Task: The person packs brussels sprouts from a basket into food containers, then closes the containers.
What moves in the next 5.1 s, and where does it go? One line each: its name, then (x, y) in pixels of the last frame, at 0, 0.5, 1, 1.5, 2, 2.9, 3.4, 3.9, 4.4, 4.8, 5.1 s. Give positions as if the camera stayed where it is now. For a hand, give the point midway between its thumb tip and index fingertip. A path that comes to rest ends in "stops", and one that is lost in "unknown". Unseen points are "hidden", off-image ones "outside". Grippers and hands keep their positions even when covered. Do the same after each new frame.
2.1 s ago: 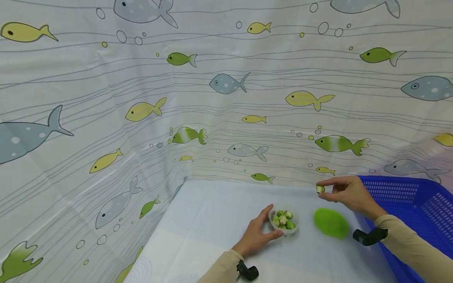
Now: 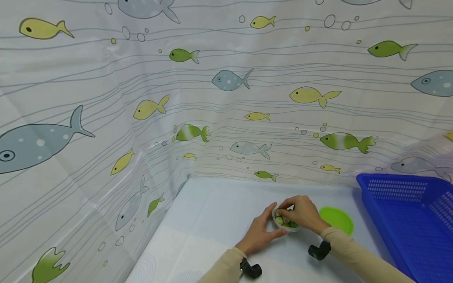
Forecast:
round green plastic lid: (337, 221) (337, 221) (337, 221) (337, 221) (337, 222) (334, 220) (327, 216) (314, 212) (299, 216) (294, 216) (291, 216)
right hand: (275, 212) (284, 201) (313, 200) (336, 219) (338, 223) (335, 219) (326, 215) (314, 210) (298, 213) (293, 215) (290, 214)

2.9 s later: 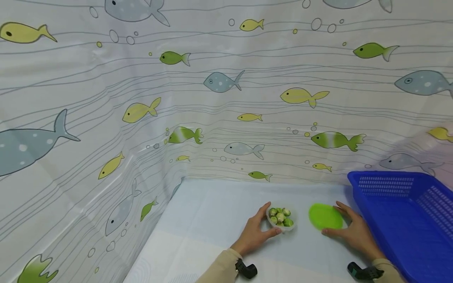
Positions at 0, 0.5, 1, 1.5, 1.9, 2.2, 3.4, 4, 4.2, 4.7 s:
round green plastic lid: (326, 217) (318, 213) (305, 209) (291, 214) (286, 214) (283, 214) stops
right hand: (328, 216) (319, 213) (307, 209) (291, 212) (286, 213) stops

